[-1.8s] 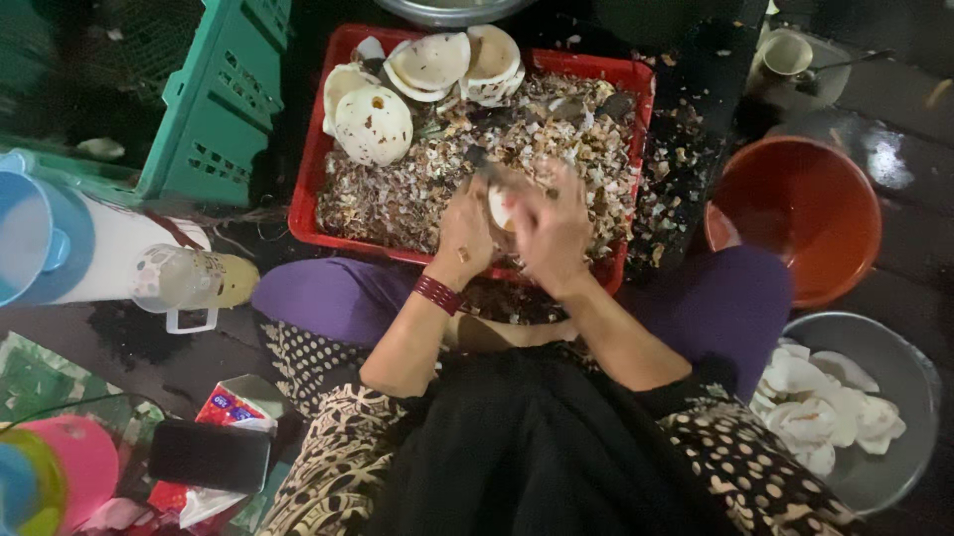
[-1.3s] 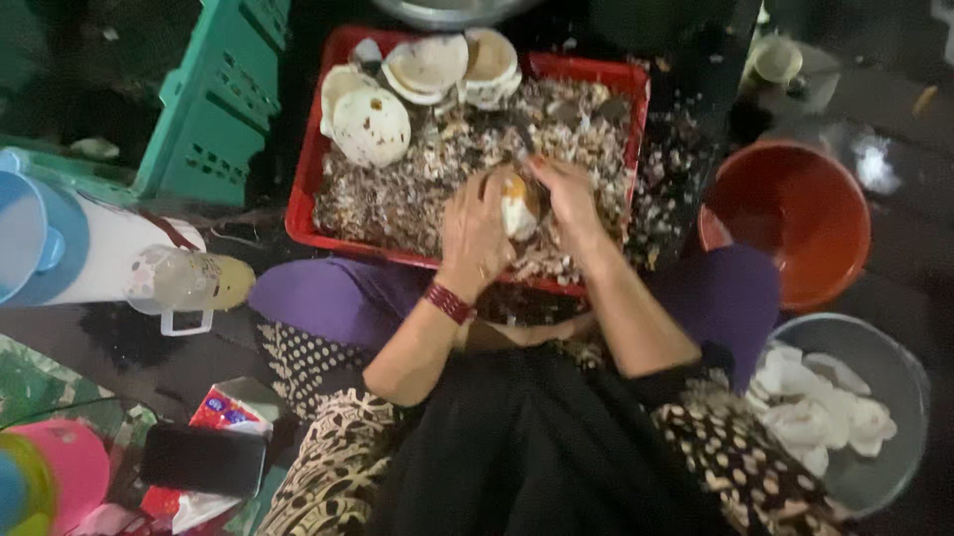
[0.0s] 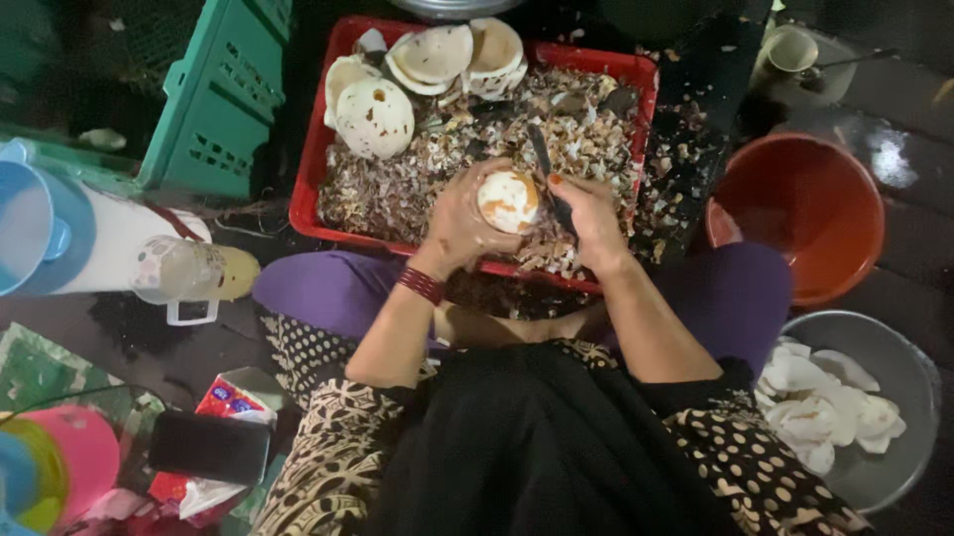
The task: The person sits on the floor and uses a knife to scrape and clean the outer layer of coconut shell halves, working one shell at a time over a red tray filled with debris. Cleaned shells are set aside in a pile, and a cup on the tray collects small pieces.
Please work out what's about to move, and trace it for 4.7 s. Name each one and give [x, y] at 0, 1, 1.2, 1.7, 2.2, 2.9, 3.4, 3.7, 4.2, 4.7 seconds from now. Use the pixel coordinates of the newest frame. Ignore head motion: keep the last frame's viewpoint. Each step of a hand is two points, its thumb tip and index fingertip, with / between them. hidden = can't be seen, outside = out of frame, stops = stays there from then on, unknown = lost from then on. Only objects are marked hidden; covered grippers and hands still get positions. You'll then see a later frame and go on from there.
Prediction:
dark-handled peeler: [543, 158] [541, 140] [499, 191] [535, 138] [539, 138] [547, 150] [574, 145] [550, 142] [565, 148] [553, 158]
left hand: [526, 243]/[511, 164] [528, 238]/[514, 173] [522, 214]/[518, 165] [517, 208]/[512, 162] [528, 224]/[505, 168] [521, 237]/[509, 168] [528, 239]/[496, 170] [531, 220]/[512, 166] [544, 229]/[497, 154] [530, 224]/[506, 167]
right hand: [555, 179]/[543, 179] [556, 160]/[539, 159] [510, 200]/[518, 177] [544, 168]/[528, 162] [536, 178]/[526, 173] [548, 181]/[543, 184] [577, 163]/[559, 161] [551, 181]/[539, 179] [568, 161]/[549, 154] [545, 180]/[530, 176]

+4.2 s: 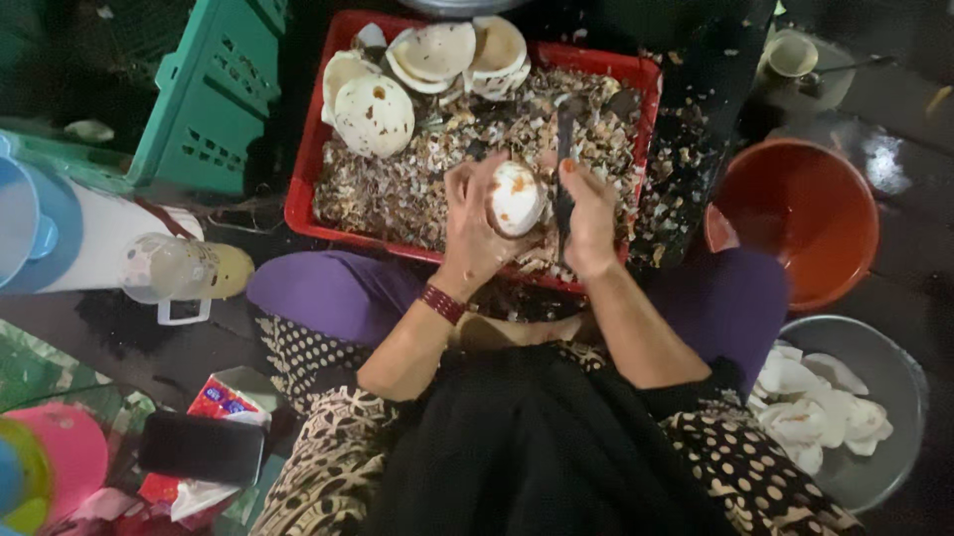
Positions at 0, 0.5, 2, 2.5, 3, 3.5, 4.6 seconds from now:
dark-handled peeler: [565, 149] [553, 159] [498, 197] [549, 143] [560, 159] [548, 145] [550, 145]
left hand: [543, 231]/[498, 155] [528, 225]/[506, 168] [523, 210]/[505, 180] [519, 221]/[502, 174] [525, 217]/[504, 165] [542, 229]/[501, 157] [537, 244]/[513, 166]
right hand: [568, 162]/[549, 154] [544, 180]/[529, 176] [517, 207]/[518, 181] [540, 172]/[529, 163] [564, 181]/[560, 173] [550, 170]/[538, 158] [552, 165]/[537, 168]

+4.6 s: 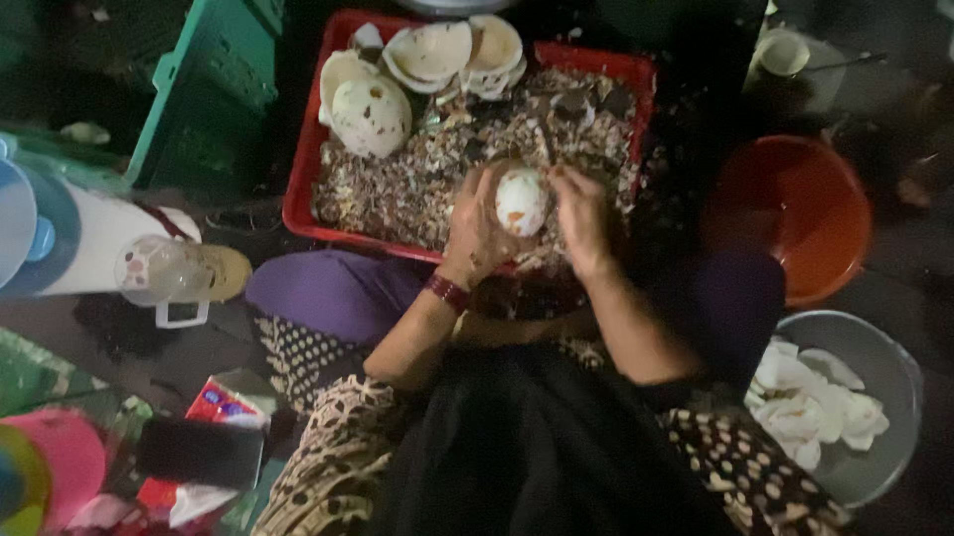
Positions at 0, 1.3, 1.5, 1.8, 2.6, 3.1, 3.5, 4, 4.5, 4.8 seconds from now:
dark-handled peeler: [547, 143] [551, 157] [535, 142] [557, 154] [530, 153] [542, 151] hidden hidden hidden [558, 143]
left hand: [535, 242]/[510, 164] [490, 219]/[535, 186] [526, 238]/[479, 174] [509, 237]/[481, 154] [521, 236]/[508, 168] [523, 244]/[497, 161] [522, 228]/[506, 171] [533, 215]/[507, 147] [525, 239]/[512, 163] [528, 232]/[485, 150]
right hand: [549, 162]/[534, 166] [563, 170]/[551, 169] [549, 177]/[530, 174] [564, 175]/[553, 180] [533, 163]/[518, 168] [549, 172]/[544, 169] [517, 185]/[517, 174] [510, 212]/[508, 187] [534, 189]/[542, 175] [558, 176]/[549, 175]

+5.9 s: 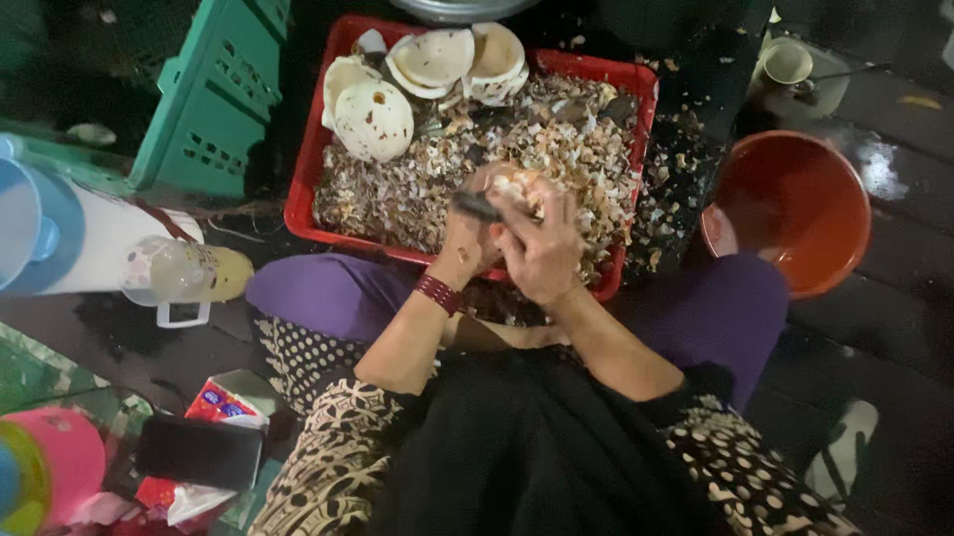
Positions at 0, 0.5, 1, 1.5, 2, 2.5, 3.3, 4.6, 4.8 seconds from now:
partly peeled coconut with brown patches: [513, 192] [520, 207] [517, 204] [525, 207] [512, 208] [509, 207] [515, 206] [517, 207] [507, 214]
dark-handled peeler: [479, 207] [530, 146] [532, 146] [545, 148] [494, 191] [491, 171] [551, 151] [533, 162] [486, 180]
left hand: [525, 206]/[516, 161] [534, 237]/[512, 174] [536, 240]/[513, 173] [539, 237]/[516, 173] [524, 215]/[513, 172] [526, 222]/[508, 166] [540, 236]/[499, 162] [530, 242]/[504, 171] [526, 234]/[501, 173]
right hand: [500, 214]/[507, 198] [538, 174]/[535, 169] [535, 169]/[529, 180] [554, 157]/[534, 163] [512, 202]/[521, 193] [517, 189]/[513, 177] [554, 181]/[542, 172] [541, 187]/[540, 188] [521, 193]/[520, 191]

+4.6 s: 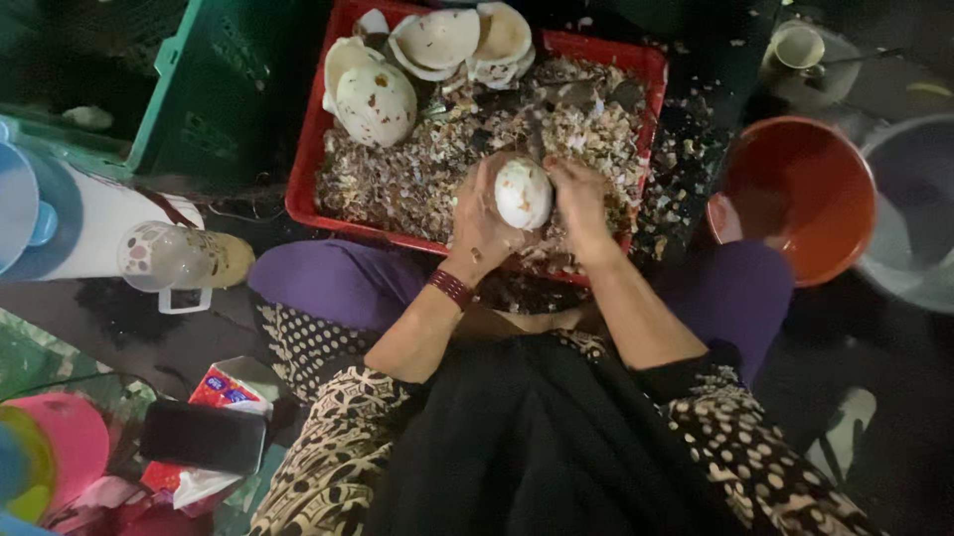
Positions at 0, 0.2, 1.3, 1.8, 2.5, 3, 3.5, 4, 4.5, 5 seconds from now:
partly peeled coconut with brown patches: [522, 194] [512, 200] outside outside stops
white peeled coconut with orange specks: hidden hidden hidden hidden [484, 17] outside [390, 117] [365, 129] [342, 127] [343, 120]
dark-handled peeler: [537, 147] [489, 165] [503, 40] hidden hidden [585, 42] hidden hidden hidden hidden
long dark knife: hidden hidden hidden hidden hidden [503, 131] [532, 122] outside outside outside
left hand: [534, 229]/[508, 157] [529, 221]/[504, 158] outside [480, 7]/outside [501, 1]/outside [465, 8]/outside [331, 116]/[375, 89] [293, 128]/[351, 94] [274, 127]/[334, 94] [283, 133]/[328, 94]
right hand: [545, 173]/[544, 174] [525, 179]/[523, 177] [504, 22]/[508, 4] [512, 28]/[520, 1] outside [593, 50]/[576, 45] [567, 122]/[556, 87] [537, 14]/outside [522, 7]/outside outside

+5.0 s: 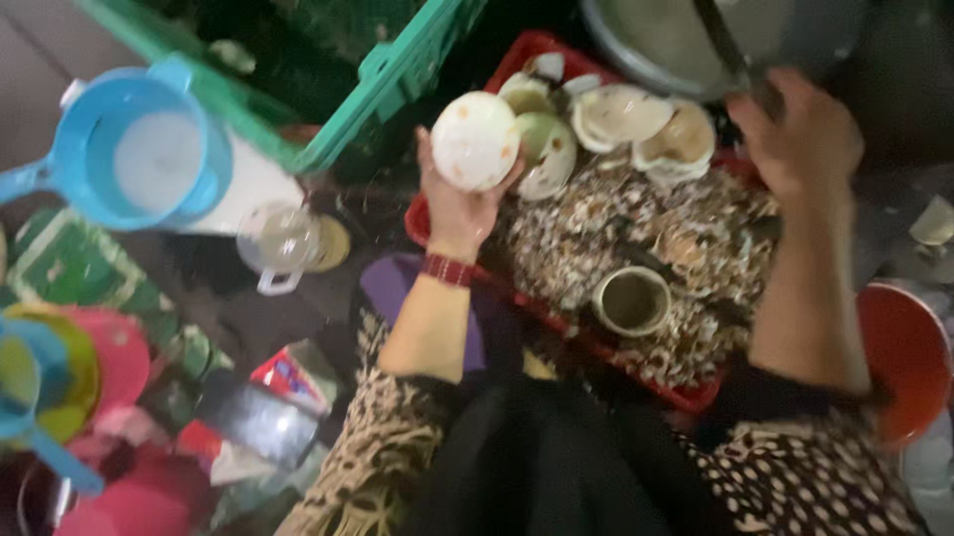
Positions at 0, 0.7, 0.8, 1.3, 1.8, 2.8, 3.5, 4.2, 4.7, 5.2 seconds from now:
white peeled coconut with orange specks: [475, 141] [533, 152] [555, 160] [592, 197] [574, 227] [693, 175] [728, 113] [745, 251] hidden hidden
long dark knife: [730, 52] [647, 185] [636, 202] [637, 213] [639, 225] stops
left hand: [415, 135]/[470, 111] [470, 152]/[521, 131] [490, 155]/[525, 140] [561, 194]/[566, 156] [579, 229]/[573, 178] [493, 156]/[503, 135] [462, 147]/[456, 133] [442, 133]/[438, 120] [464, 143]/[459, 132] [469, 144]/[457, 126]
right hand: [735, 104]/[774, 73] [745, 202]/[737, 184] [653, 230]/[662, 191] [589, 223]/[633, 153] [593, 271]/[636, 208] [778, 178]/[712, 143] [807, 108]/[751, 73] [819, 273]/[760, 226] unknown

